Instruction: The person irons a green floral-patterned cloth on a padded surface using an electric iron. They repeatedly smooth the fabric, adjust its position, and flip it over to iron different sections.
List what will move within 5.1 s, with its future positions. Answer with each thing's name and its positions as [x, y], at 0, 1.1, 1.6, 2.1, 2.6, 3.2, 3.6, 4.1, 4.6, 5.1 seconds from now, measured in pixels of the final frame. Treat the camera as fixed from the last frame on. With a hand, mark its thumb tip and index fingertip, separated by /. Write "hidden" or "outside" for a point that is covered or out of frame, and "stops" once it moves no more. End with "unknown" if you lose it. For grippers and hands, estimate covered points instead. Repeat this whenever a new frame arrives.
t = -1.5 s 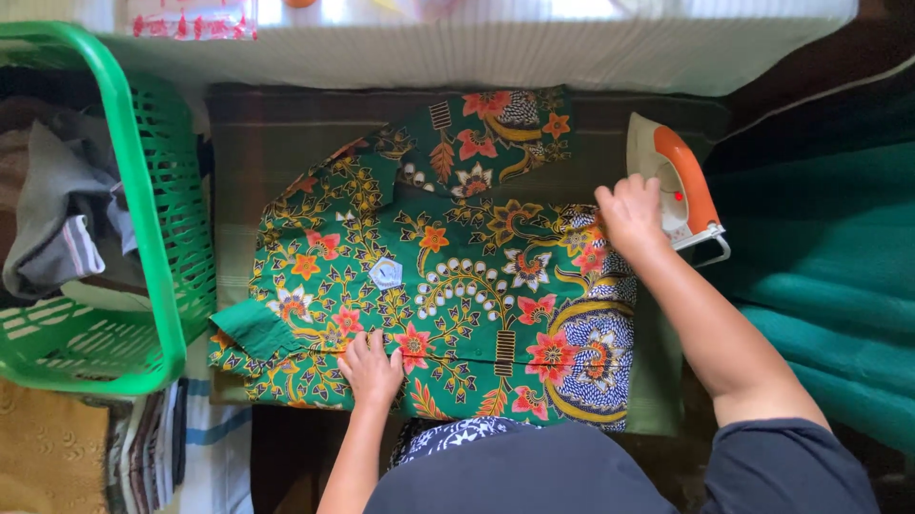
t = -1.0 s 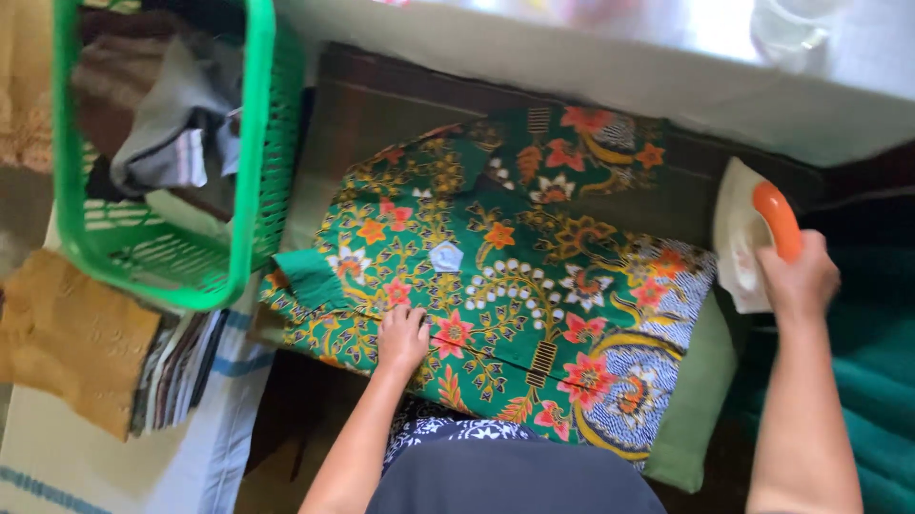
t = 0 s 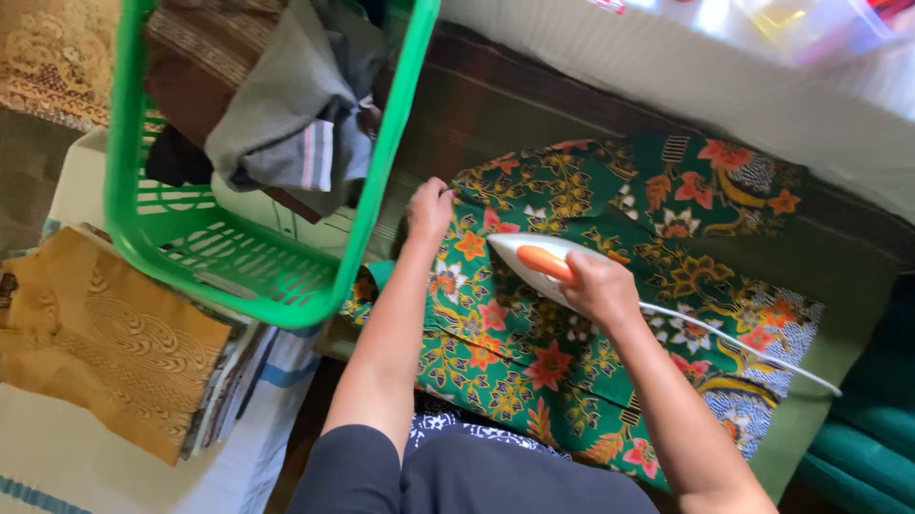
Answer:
white and orange electric iron: [550, 268] [449, 251] [465, 213] [462, 216] [453, 246] [472, 209] [557, 299] [537, 265] [620, 285] [675, 278]
left hand: [451, 194]/[446, 191] [387, 287]/[390, 276] [420, 298]/[420, 276] [413, 294]/[398, 275] [407, 291]/[404, 265] [408, 291]/[409, 266] [404, 290]/[407, 270] [405, 289]/[405, 268] [450, 313]/[443, 282] [490, 316]/[466, 282]
right hand: [565, 283]/[576, 268] [451, 261]/[457, 250] [469, 225]/[480, 211] [467, 230]/[477, 216] [452, 259]/[461, 245] [479, 224]/[487, 206] [576, 321]/[579, 301] [553, 282]/[560, 266] [642, 307]/[653, 294] [716, 303]/[721, 287]

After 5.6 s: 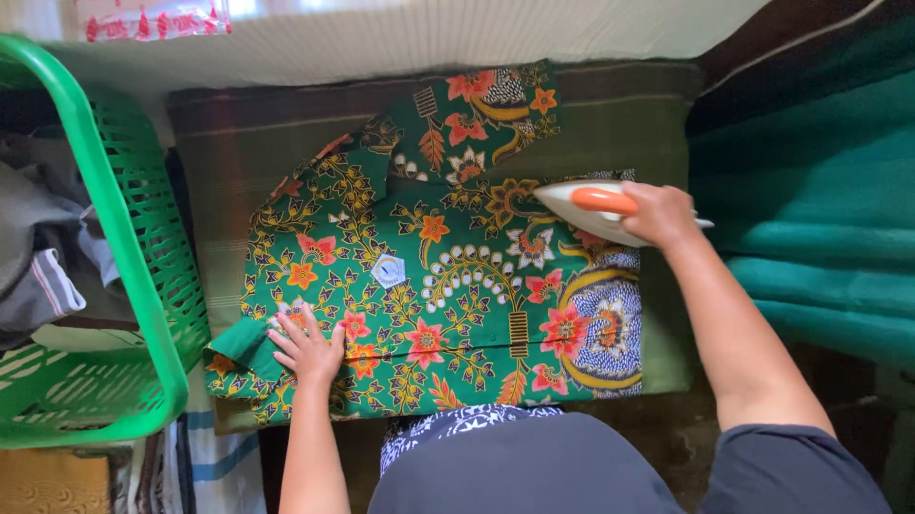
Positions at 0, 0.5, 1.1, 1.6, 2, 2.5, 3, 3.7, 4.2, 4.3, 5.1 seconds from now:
white and orange electric iron: [603, 208] [516, 216] [410, 269] [592, 249] [565, 249] [486, 248] [486, 248] [482, 246] [552, 246] [594, 251] [488, 267]
left hand: [337, 323]/[304, 304] [342, 325]/[304, 302] [341, 326]/[299, 305] [338, 324]/[296, 301] [339, 322]/[294, 300] [335, 345]/[306, 322] [394, 375]/[379, 346] [399, 380]/[378, 347] [397, 383]/[383, 350] [390, 381]/[380, 353] [314, 355]/[309, 352]
right hand: [628, 215]/[624, 192] [533, 225]/[530, 205] [415, 280]/[405, 263] [616, 269]/[611, 240] [589, 265]/[582, 245] [541, 293]/[534, 297] [623, 310]/[632, 309] [514, 284]/[508, 281] [573, 279]/[568, 254] [618, 279]/[615, 255] [501, 293]/[494, 282]

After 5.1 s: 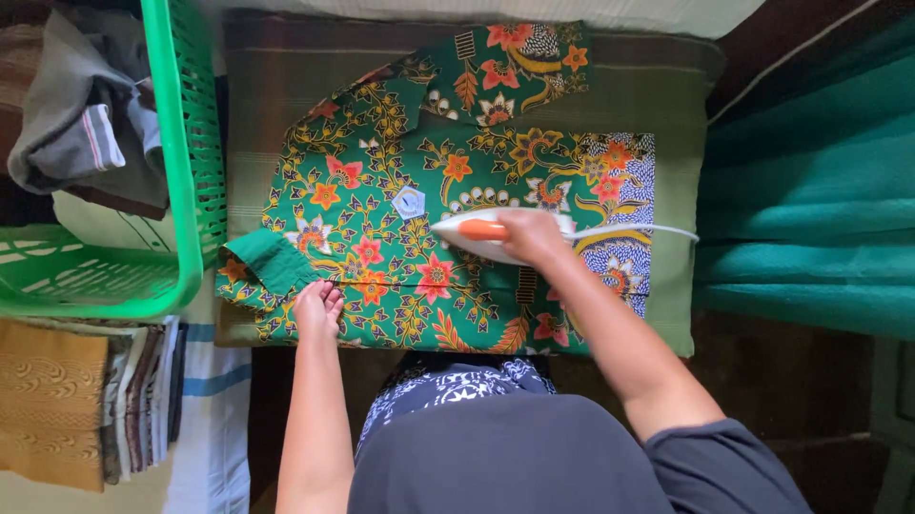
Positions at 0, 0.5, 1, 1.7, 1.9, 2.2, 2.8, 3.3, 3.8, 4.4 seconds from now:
white and orange electric iron: [495, 233] [645, 245] [486, 211] [416, 222] [396, 219] [434, 249] [420, 251] [407, 250] [446, 253] [435, 245]
left hand: [318, 282]/[313, 281] [312, 274]/[292, 273] [300, 276]/[276, 274] [304, 273]/[291, 273] [298, 272]/[291, 272] [300, 272]/[296, 274] [301, 272]/[297, 274] [306, 271]/[297, 275] [298, 270]/[293, 272] [297, 267]/[292, 272]
right hand: [508, 238]/[503, 225] [652, 254]/[659, 234] [475, 218]/[477, 202] [395, 234]/[386, 220] [378, 234]/[370, 219] [412, 264]/[414, 249] [397, 269]/[396, 252] [383, 269]/[382, 251] [427, 268]/[431, 253] [417, 249]/[416, 232]

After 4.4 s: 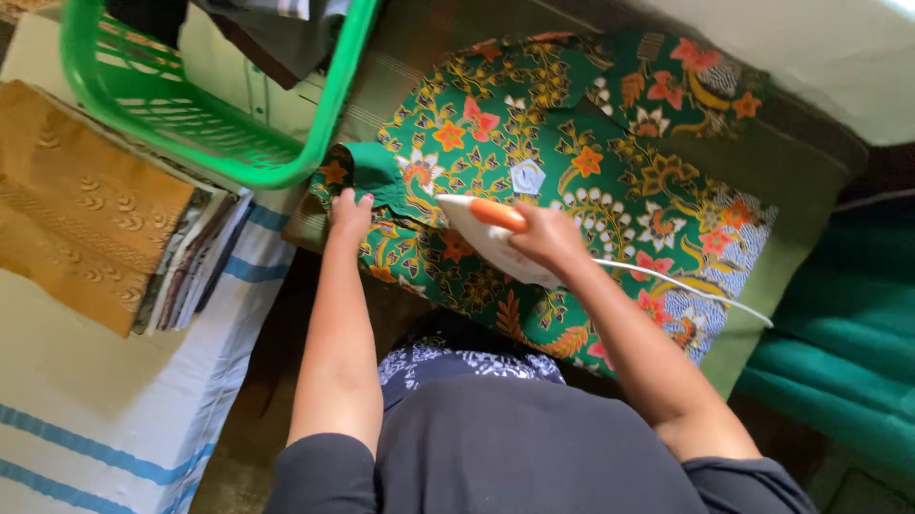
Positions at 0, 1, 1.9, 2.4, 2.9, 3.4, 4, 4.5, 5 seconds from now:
white and orange electric iron: [500, 230] [569, 281] [556, 272] [647, 322] [726, 362] [665, 347] [641, 320] [487, 251] [452, 236]
left hand: [367, 197]/[356, 198] [336, 181]/[335, 172] [388, 193]/[359, 186] [374, 201]/[357, 203] [376, 202]/[352, 200] [364, 208]/[342, 207] [377, 212]/[353, 208] [377, 198]/[361, 197] [379, 199]/[365, 198]
right hand: [513, 236]/[516, 217] [575, 296]/[587, 285] [559, 287]/[566, 272] [657, 339]/[660, 317] [738, 379]/[745, 359] [671, 359]/[673, 345] [657, 344]/[661, 323] [490, 252]/[504, 250] [462, 239]/[469, 229]

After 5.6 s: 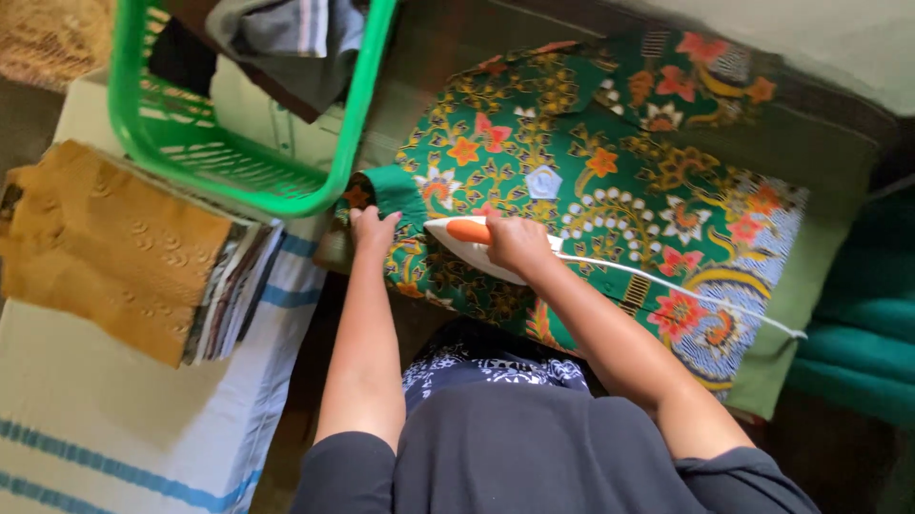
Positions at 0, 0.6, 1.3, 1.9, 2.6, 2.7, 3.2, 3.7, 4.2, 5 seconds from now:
white and orange electric iron: [483, 241] [554, 267] [600, 286] [739, 339] [564, 229] [534, 221] [475, 166] [518, 206] [625, 184] [810, 244]
left hand: [398, 216]/[382, 217] [398, 215]/[384, 216] [391, 222]/[370, 223] [390, 221]/[370, 224] [389, 227]/[372, 228] [390, 228]/[372, 228] [387, 228]/[375, 229] [389, 227]/[375, 231] [389, 230]/[375, 235] [383, 231]/[362, 235]
right hand: [493, 248]/[496, 234] [564, 273]/[573, 263] [611, 298]/[607, 279] [758, 357]/[767, 334] [577, 237]/[584, 225] [546, 223]/[553, 215] [491, 163]/[494, 150] [528, 210]/[539, 202] [639, 190]/[649, 180] [831, 256]/[843, 249]

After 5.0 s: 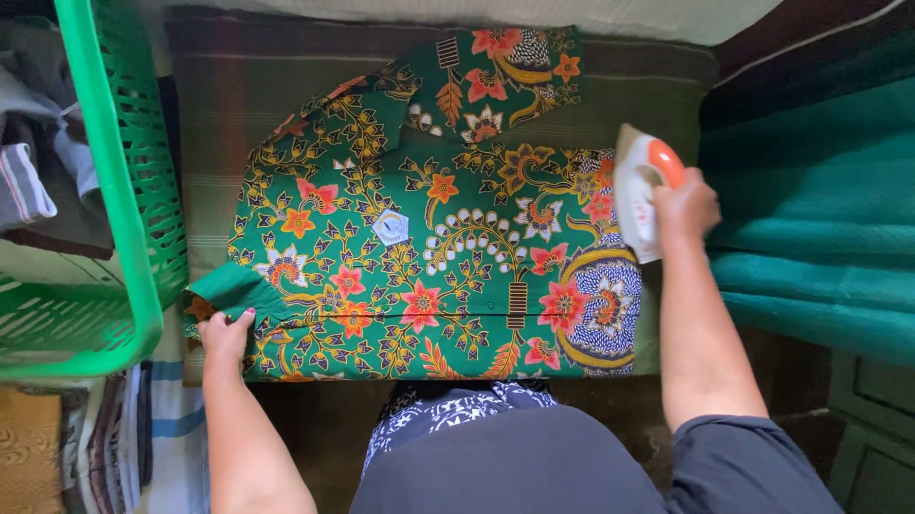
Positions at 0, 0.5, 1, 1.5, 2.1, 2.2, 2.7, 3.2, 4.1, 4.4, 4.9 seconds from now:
white and orange electric iron: [648, 188] [563, 188] [386, 240] [590, 226] [497, 245] [445, 251] [464, 252] [611, 275] [521, 242] [517, 196] [515, 163]
left hand: [255, 312]/[238, 322] [256, 311]/[240, 322] [259, 314]/[241, 326] [259, 313]/[241, 324] [253, 307]/[237, 314] [251, 309]/[235, 318] [256, 305]/[238, 313] [251, 303]/[233, 312] [361, 300]/[327, 276] [368, 306]/[330, 287] [375, 305]/[333, 285]
right hand: [666, 195]/[675, 184] [586, 192]/[584, 167] [387, 247]/[389, 234] [597, 238]/[614, 223] [515, 255]/[515, 239] [462, 257]/[461, 242] [480, 253]/[473, 246] [634, 287]/[633, 268] [537, 248]/[536, 236] [536, 195]/[537, 185] [537, 164]/[535, 149]

